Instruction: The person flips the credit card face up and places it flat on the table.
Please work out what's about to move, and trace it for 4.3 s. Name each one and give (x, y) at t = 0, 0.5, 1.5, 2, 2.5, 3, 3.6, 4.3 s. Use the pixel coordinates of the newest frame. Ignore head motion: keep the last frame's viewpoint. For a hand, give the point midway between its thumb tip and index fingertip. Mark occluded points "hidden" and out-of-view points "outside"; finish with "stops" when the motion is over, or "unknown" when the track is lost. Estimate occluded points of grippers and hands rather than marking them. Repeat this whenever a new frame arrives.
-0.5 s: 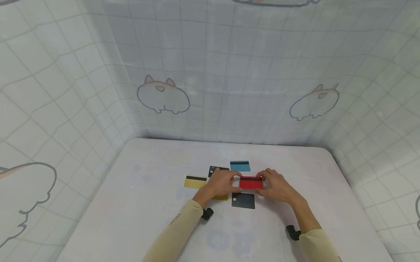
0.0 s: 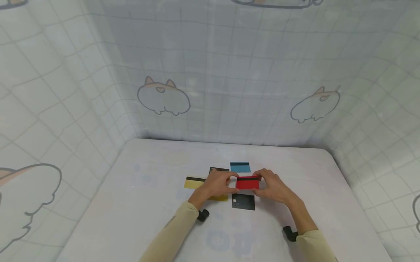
right hand: (248, 186) (244, 186) (241, 187) (240, 188) (240, 188) (239, 190) (238, 190) (239, 193)

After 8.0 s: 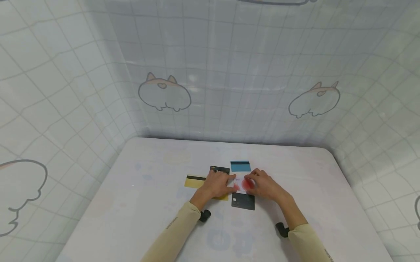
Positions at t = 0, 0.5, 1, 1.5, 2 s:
left hand: (231, 184) (231, 183) (223, 179) (203, 175) (189, 178)
right hand: (241, 187) (240, 187) (226, 180) (210, 181) (200, 184)

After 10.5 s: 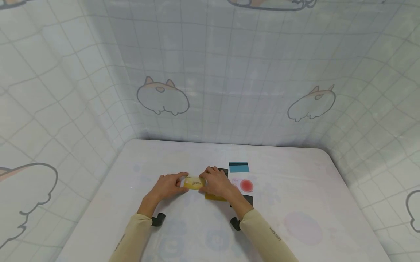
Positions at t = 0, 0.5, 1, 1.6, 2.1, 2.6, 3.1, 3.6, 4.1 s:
left hand: (182, 183) (184, 183) (202, 175) (210, 174) (215, 173) (224, 172) (225, 168) stops
right hand: (193, 186) (197, 182) (220, 172) (240, 169) (240, 167) (241, 169) stops

